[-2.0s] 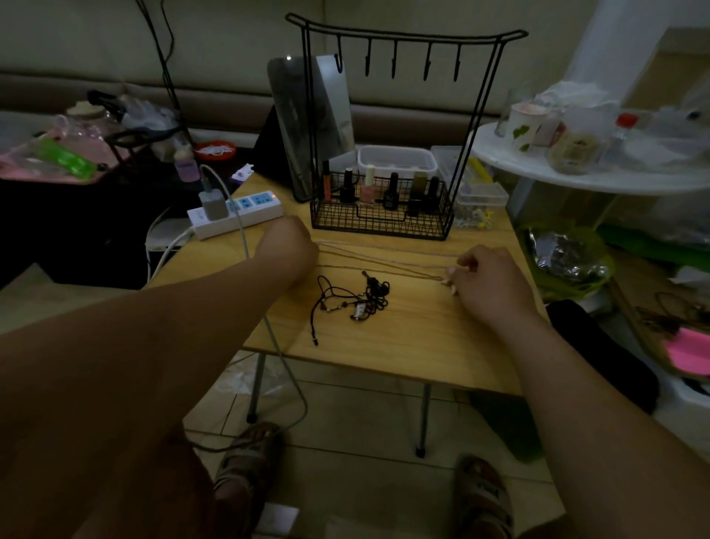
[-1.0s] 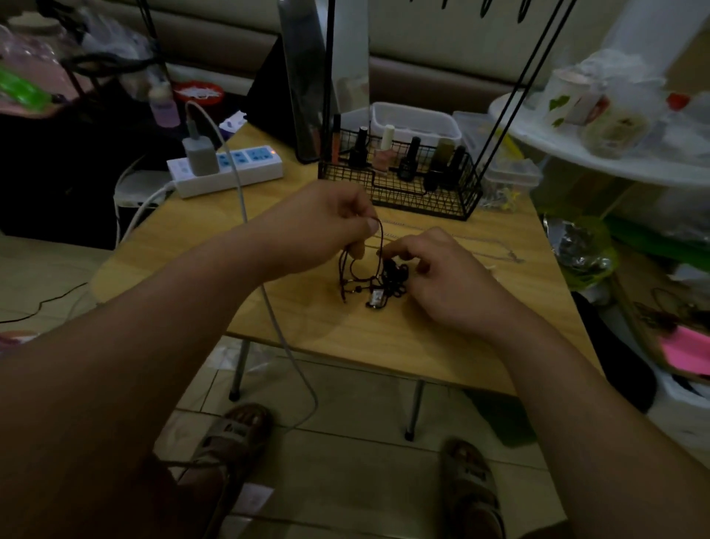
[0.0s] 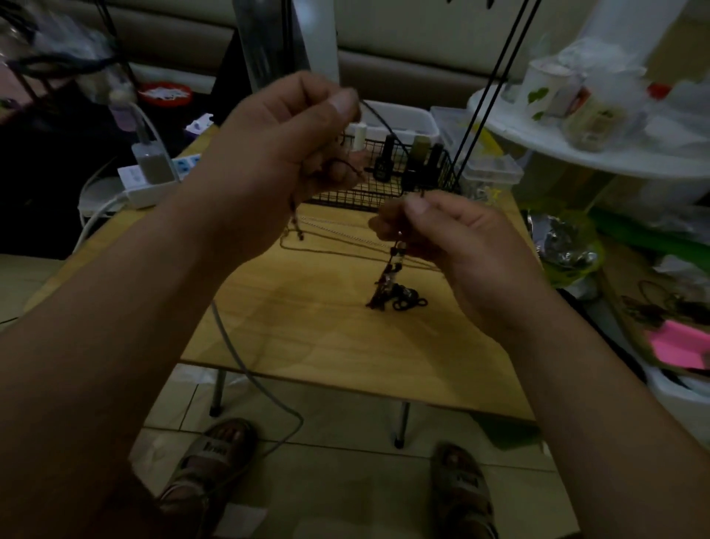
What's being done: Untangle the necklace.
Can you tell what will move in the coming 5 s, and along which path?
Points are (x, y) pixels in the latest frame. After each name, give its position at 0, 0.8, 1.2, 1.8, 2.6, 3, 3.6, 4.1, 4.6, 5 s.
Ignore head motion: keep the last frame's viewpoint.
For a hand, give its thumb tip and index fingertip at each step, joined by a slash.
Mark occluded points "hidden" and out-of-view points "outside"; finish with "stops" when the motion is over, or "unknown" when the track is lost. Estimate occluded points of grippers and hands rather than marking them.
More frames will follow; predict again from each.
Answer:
black cord necklace with guitar pendant: (405, 298) (405, 298) (405, 298) (441, 277) (493, 245) (475, 256) (467, 256) (392, 255) (383, 261) (370, 278)
beaded black cord necklace with silver pendant: (388, 217) (426, 250) (393, 208) (286, 199) (359, 286) (431, 337) (359, 303) (291, 285) (296, 272) (323, 282)
left hand: (342, 111)/(351, 124) (420, 279)/(427, 237) (395, 185)/(404, 205) (298, 116)/(312, 136) (353, 274)/(324, 276) (424, 308)/(433, 287) (375, 252)/(369, 259) (298, 210)/(278, 205) (296, 192)/(284, 187) (352, 194)/(343, 193)
right hand: (414, 206)/(386, 214) (430, 192)/(413, 194) (442, 198)/(415, 180) (442, 245)/(422, 259) (545, 176)/(527, 182) (494, 183)/(471, 180) (533, 182)/(511, 185) (545, 203)/(537, 216) (452, 301)/(466, 323) (429, 315)/(424, 298)

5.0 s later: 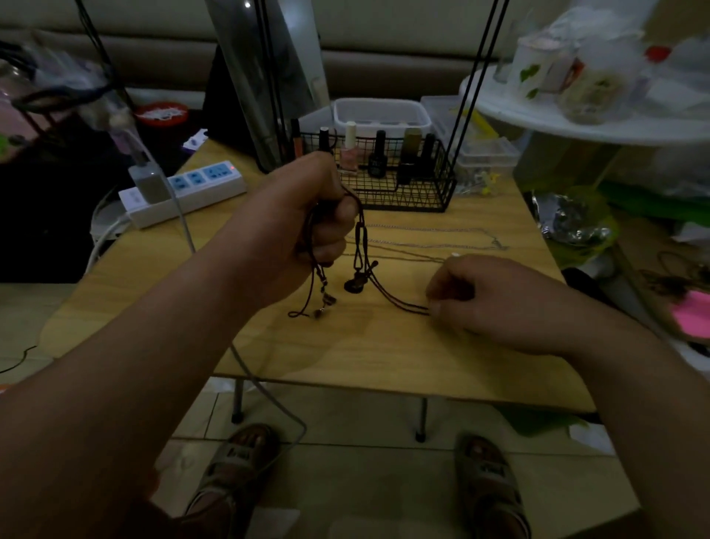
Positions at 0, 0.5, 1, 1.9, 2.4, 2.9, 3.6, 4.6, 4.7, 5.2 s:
black cord necklace with guitar pendant: (366, 276) (407, 272) (420, 282) (418, 261) (417, 274) (424, 260) (406, 271) (409, 272) (405, 271) (402, 280)
beaded black cord necklace with silver pendant: (318, 283) (306, 285) hidden hidden hidden (300, 305) (289, 303) (311, 302) stops
left hand: (338, 193)/(328, 194) (341, 216)/(335, 225) (408, 270)/(416, 262) (389, 238)/(384, 248) (384, 273)/(395, 253) (392, 253)/(388, 253) (366, 261)/(382, 256) (389, 242)/(385, 254) (381, 234)/(379, 247) (378, 232)/(388, 220)
right hand: (430, 307)/(425, 291) (415, 262)/(404, 270) (424, 255)/(406, 269) (438, 248)/(427, 263) (438, 251)/(434, 266) (440, 239)/(435, 249) (498, 213)/(512, 229) (411, 273)/(408, 265) (414, 281)/(405, 262) (420, 303)/(412, 287)

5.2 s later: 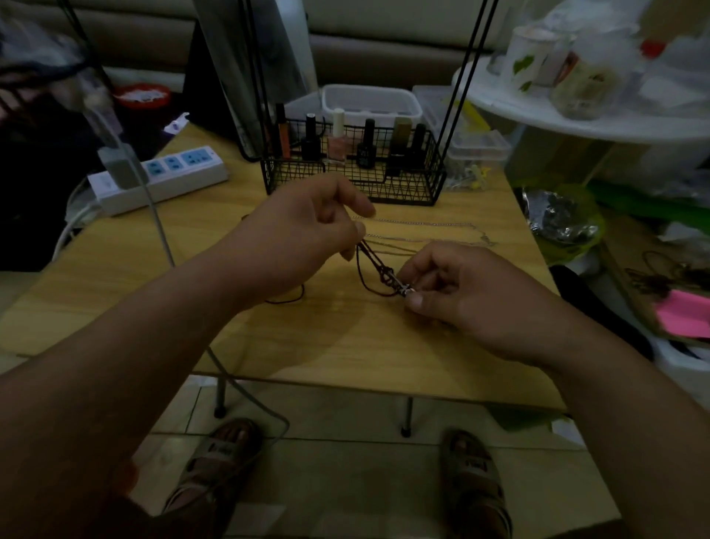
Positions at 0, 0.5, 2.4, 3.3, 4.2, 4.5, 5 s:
black cord necklace with guitar pendant: (386, 276) (372, 280) (410, 288) (403, 254) (393, 264) (393, 272) (382, 272)
beaded black cord necklace with silver pendant: (288, 297) (290, 292) (277, 307) (280, 311) (317, 321) stops
left hand: (362, 225)/(373, 212) (345, 199)/(360, 187) (364, 276)/(367, 284) (363, 288)/(365, 277) (377, 270)/(379, 270) (370, 263)/(389, 264) (368, 259)/(379, 256)
right hand: (405, 299)/(397, 282) (404, 326)/(409, 315) (514, 218)/(496, 231) (418, 235)/(412, 250) (387, 274)/(393, 269) (401, 278)/(393, 259) (393, 266)/(386, 264)

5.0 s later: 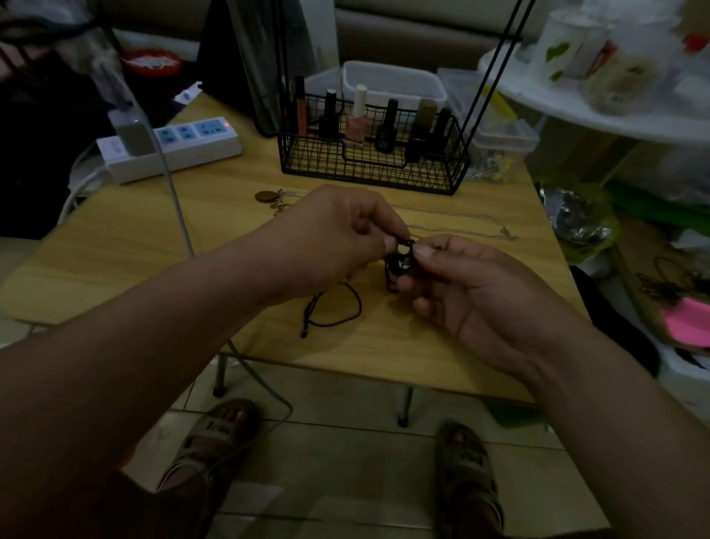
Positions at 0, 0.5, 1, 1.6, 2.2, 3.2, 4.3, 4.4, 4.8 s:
black cord necklace with guitar pendant: (403, 259) (431, 250) (423, 270) (426, 269) (407, 292) (421, 280) (422, 254) (408, 254) (409, 259)
beaded black cord necklace with silver pendant: (330, 304) (325, 309) (323, 308) (320, 304) hidden hidden hidden (274, 300) hidden
left hand: (388, 244)/(401, 241) (396, 259)/(400, 257) (397, 246)/(402, 260) (378, 253)/(400, 239) (358, 265)/(348, 258) (393, 251)/(398, 247) (411, 226)/(406, 247) (402, 221)/(399, 241) (408, 230)/(400, 246)
right hand: (415, 253)/(408, 250) (467, 232)/(451, 219) (434, 255)/(442, 248) (438, 238)/(436, 246) (418, 264)/(417, 276) (435, 241)/(427, 252) (479, 226)/(473, 207) (461, 241)/(458, 217) (436, 248)/(418, 248)

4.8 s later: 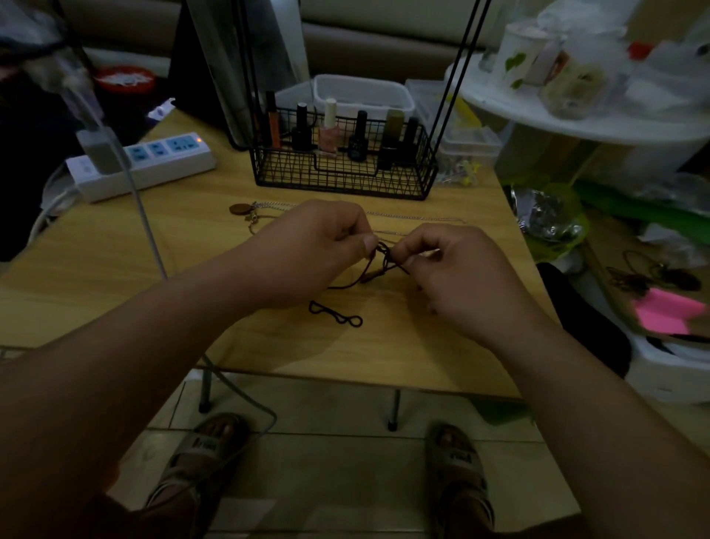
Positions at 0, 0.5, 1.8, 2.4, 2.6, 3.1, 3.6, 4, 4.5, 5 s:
black cord necklace with guitar pendant: (379, 264) (375, 272) (401, 249) (408, 241) (408, 242) (406, 249) (478, 233) (454, 234) (438, 225) (414, 243)
left hand: (376, 236)/(370, 252) (378, 247)/(371, 261) (387, 262)/(393, 257) (390, 279)/(384, 283) (382, 271)/(374, 275) (362, 249)/(376, 252) (371, 255)/(371, 262) (355, 226)/(373, 249) (345, 150)/(367, 180) (369, 164)/(417, 179)
right hand: (406, 252)/(388, 254) (382, 262)/(373, 254) (409, 221)/(404, 230) (418, 227)/(408, 234) (427, 234)/(410, 235) (453, 210)/(446, 217) (606, 149)/(623, 180) (554, 153)/(568, 170) (579, 120)/(571, 136) (474, 220)/(449, 225)

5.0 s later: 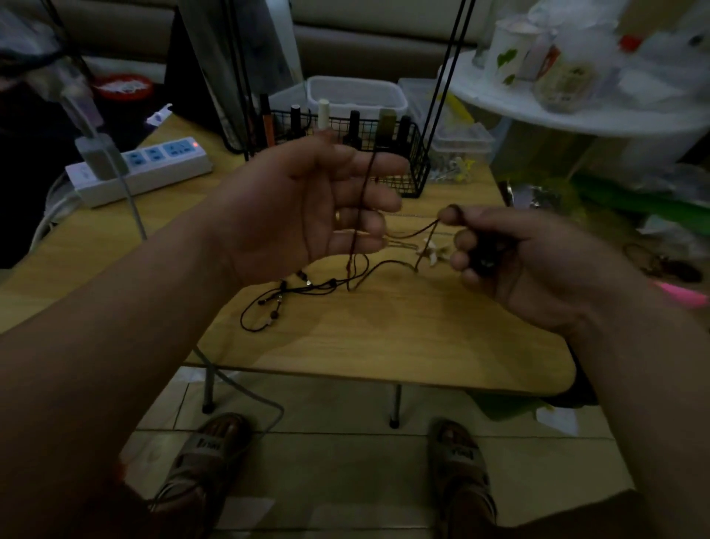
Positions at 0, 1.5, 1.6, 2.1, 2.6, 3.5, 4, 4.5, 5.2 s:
black cord necklace with guitar pendant: (405, 239) (387, 244) (391, 246) (385, 254) (407, 261) (425, 278) (409, 241) (449, 175) (444, 112)
left hand: (357, 162)/(406, 176) (302, 119)/(338, 127) (303, 116)/(350, 118) (318, 121)/(379, 116) (383, 146)/(433, 157) (406, 156)/(427, 183) (395, 221)/(412, 239) (397, 189)/(414, 159) (434, 4)/(452, 68)
right hand: (464, 215)/(439, 221) (469, 271)/(441, 254) (461, 274)/(439, 253) (448, 288)/(437, 292) (390, 256)/(393, 281) (436, 221)/(400, 245) (500, 86)/(457, 130) outside outside

